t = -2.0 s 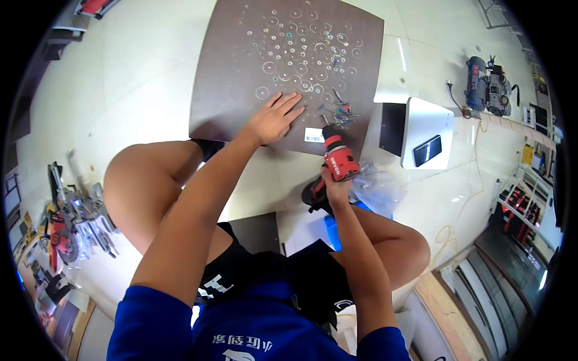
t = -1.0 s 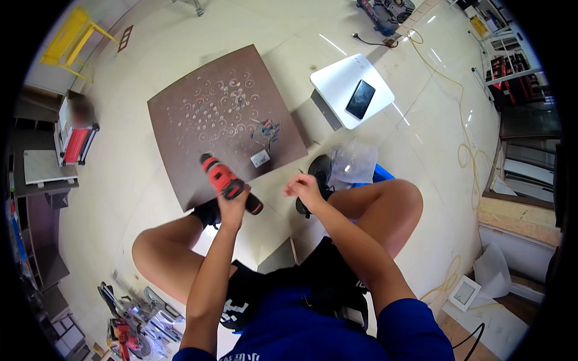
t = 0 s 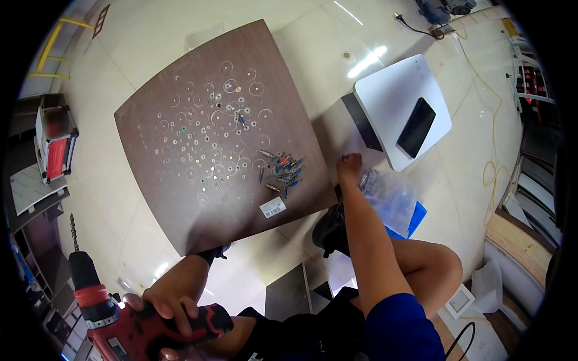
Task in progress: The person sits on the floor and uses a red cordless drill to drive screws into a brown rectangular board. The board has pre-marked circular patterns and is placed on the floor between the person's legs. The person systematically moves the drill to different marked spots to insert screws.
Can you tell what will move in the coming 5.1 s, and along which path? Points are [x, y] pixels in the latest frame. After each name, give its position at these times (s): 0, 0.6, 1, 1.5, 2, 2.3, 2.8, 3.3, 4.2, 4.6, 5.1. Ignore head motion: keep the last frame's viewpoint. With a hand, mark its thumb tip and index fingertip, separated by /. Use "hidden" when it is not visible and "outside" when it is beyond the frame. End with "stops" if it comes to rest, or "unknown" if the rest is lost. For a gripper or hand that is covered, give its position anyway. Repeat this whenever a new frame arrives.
red cordless drill: [131, 332] [155, 289] [188, 252] [214, 203] [213, 187] [217, 182] [208, 232] stops
small dark drill bit: [343, 157] [340, 145] [284, 124] hidden hidden hidden hidden hidden hidden hidden hidden
left hand: [174, 352]/[133, 293] [198, 285]/[178, 263] [221, 264]/[206, 248] [221, 215]/[202, 199] [214, 203]/[198, 191] [215, 199]/[204, 188] [262, 260]/[253, 241] [282, 352]/[284, 353] outside outside outside
right hand: [339, 157]/[345, 158] [334, 149]/[338, 149] [281, 127]/[287, 124] [325, 299]/[319, 299] [343, 360]/[340, 353] outside/[339, 355] [339, 356]/[340, 351] [335, 350]/[339, 347] [362, 354]/[364, 356] [352, 349]/[350, 350] [367, 358]/[367, 357]

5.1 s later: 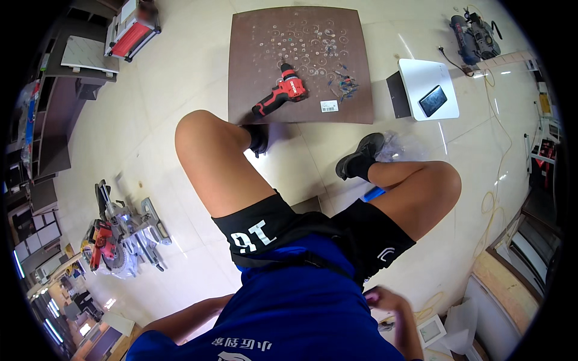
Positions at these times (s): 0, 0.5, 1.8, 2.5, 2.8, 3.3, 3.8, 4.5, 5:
red cordless drill: [289, 88] [289, 88] [294, 79] [324, 39] [313, 39] [296, 32] [290, 32] [280, 30] [291, 35]
bunch of drill bits and screws: [346, 85] [346, 85] [336, 86] [340, 85] [341, 84] [344, 84] [335, 78] [317, 65] [335, 74]
left hand: [248, 307]/[249, 311] [257, 89]/[255, 88] [277, 95]/[273, 77] [304, 61]/[295, 38] [294, 59]/[286, 36] [280, 53]/[269, 30] [275, 53]/[264, 29] [273, 46]/[260, 28] [282, 52]/[272, 33]
right hand: [361, 305]/[360, 307] [353, 89]/[345, 71] [333, 94]/[335, 76] [345, 98]/[350, 83] [346, 95]/[365, 78] [336, 94]/[346, 69] [329, 87]/[339, 60] [314, 81]/[311, 68] [333, 80]/[333, 75]

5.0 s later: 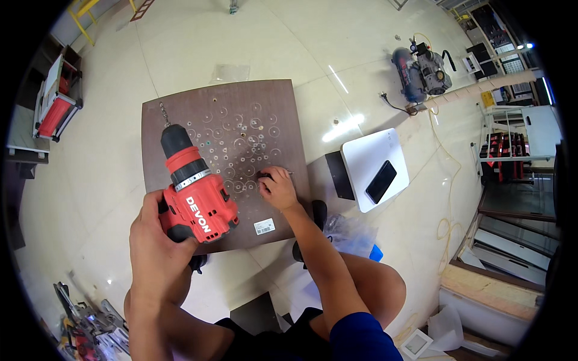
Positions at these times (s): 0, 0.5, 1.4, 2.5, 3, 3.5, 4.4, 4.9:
red cordless drill: [197, 202] [218, 231] [217, 225] [227, 222] [208, 228] [244, 198] [170, 198] [175, 191]
bunch of drill bits and screws: [264, 178] [280, 185] [306, 178] [306, 184] [295, 183] hidden hidden hidden
left hand: [192, 234]/[173, 199] [210, 258]/[190, 224] [212, 251]/[194, 216] [228, 244]/[216, 212] [211, 244]/[197, 217] [235, 231]/[218, 196] [182, 214]/[180, 209] [179, 209]/[182, 201]
right hand: [262, 184]/[262, 179] [282, 186]/[288, 173] [301, 172]/[303, 171] [316, 185]/[311, 188] [305, 173]/[317, 165] [321, 166]/[324, 157] [318, 204]/[314, 182] [300, 201]/[293, 179]

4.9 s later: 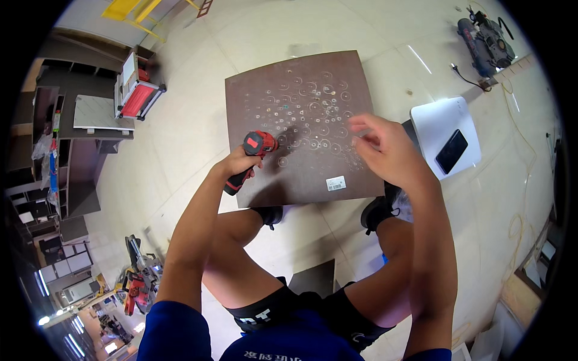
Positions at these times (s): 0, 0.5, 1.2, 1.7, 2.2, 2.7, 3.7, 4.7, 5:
left hand: [259, 162]/[262, 156] [258, 160]/[260, 157] [254, 163]/[258, 158] [258, 164]/[260, 158] [257, 158]/[259, 154] [256, 169]/[257, 162] [247, 165]/[248, 160] [247, 167]/[249, 160] [252, 176]/[257, 165]
right hand: [356, 141]/[351, 123] [368, 150]/[364, 134] [361, 152]/[357, 136] [367, 154]/[363, 136] [381, 147]/[378, 136] [369, 166]/[371, 159] [373, 165]/[375, 158] [318, 157]/[313, 130] [317, 157]/[314, 129]

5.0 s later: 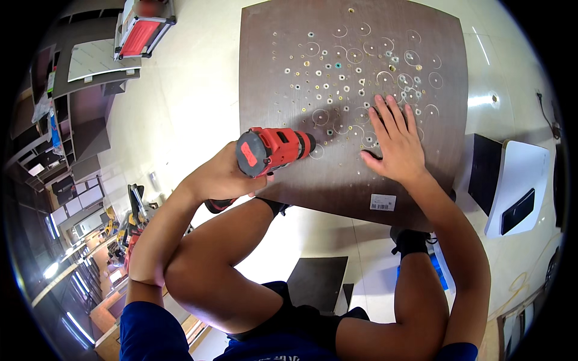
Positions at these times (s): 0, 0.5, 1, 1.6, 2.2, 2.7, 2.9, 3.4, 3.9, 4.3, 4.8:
red cordless drill: [271, 150] [281, 155] [301, 170] [293, 162] [288, 163] [288, 161] [282, 147] [289, 165] [285, 157] [283, 159] [287, 163]
left hand: [261, 181]/[273, 159] [270, 183]/[273, 170] [282, 187]/[290, 166] [280, 183]/[283, 173] [281, 189]/[286, 172] [277, 185]/[286, 167] [277, 179]/[279, 164] [281, 188]/[289, 168] [269, 182]/[279, 168] [270, 183]/[282, 167] [269, 184]/[291, 165]

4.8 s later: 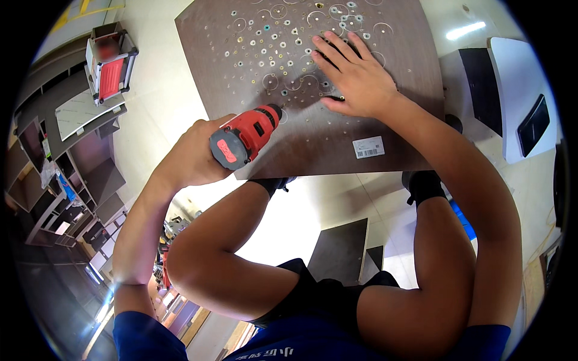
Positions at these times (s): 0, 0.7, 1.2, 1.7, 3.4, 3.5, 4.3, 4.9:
red cordless drill: [243, 137] [235, 142] [253, 129] [258, 124] [261, 112] [261, 110] [256, 114] [260, 118]
left hand: [232, 162]/[247, 137] [226, 171]/[237, 147] [252, 159]/[259, 129] [252, 154]/[261, 125] [246, 133]/[264, 109] [247, 134]/[266, 108] [240, 137]/[257, 111] [253, 146]/[271, 115]

